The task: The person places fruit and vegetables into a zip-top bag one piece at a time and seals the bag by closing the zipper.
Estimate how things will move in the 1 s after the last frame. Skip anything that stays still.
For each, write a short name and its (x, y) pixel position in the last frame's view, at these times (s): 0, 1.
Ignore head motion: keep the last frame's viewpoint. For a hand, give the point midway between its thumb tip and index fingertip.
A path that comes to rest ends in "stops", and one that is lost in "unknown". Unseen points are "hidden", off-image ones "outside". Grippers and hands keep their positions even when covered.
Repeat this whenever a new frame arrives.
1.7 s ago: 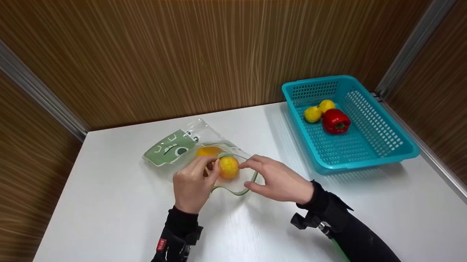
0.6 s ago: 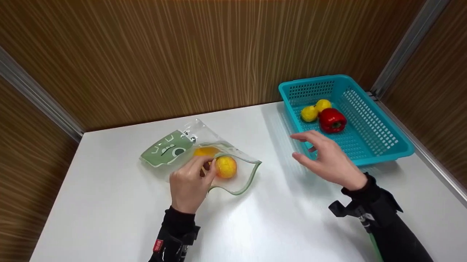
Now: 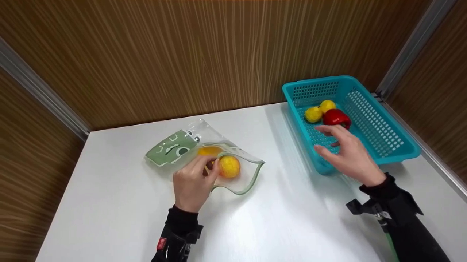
right hand: (319, 137) (331, 112)

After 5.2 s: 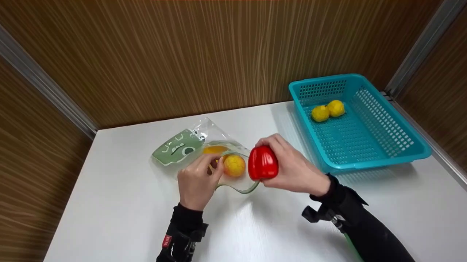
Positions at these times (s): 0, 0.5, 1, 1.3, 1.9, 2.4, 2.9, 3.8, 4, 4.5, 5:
red bell pepper: (263, 163) (253, 193) (249, 175) (245, 171) (233, 165) (219, 155) (212, 150) stops
round yellow-orange fruit: (234, 165) (234, 165) (234, 165) (234, 165) (227, 152) (221, 141) (216, 134) stops
yellow bell pepper: (215, 152) (215, 152) (215, 152) (215, 152) (205, 152) (200, 148) (196, 146) stops
right hand: (262, 163) (252, 191) (249, 171) (248, 164) (233, 167) unknown

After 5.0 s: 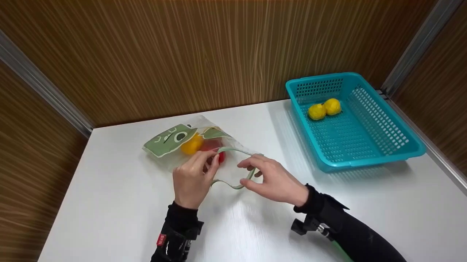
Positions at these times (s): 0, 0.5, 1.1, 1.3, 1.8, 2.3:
right hand: (244, 173) (266, 159) (308, 138) (316, 135) (334, 113) (332, 105)

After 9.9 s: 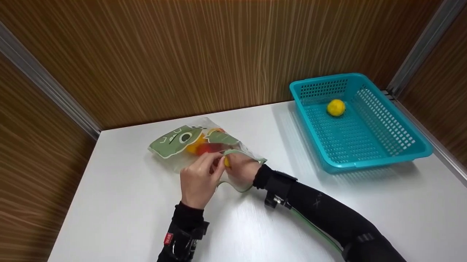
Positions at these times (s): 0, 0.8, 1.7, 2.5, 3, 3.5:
right hand: (230, 163) (232, 164) (251, 176) (280, 158) (315, 141) (338, 112)

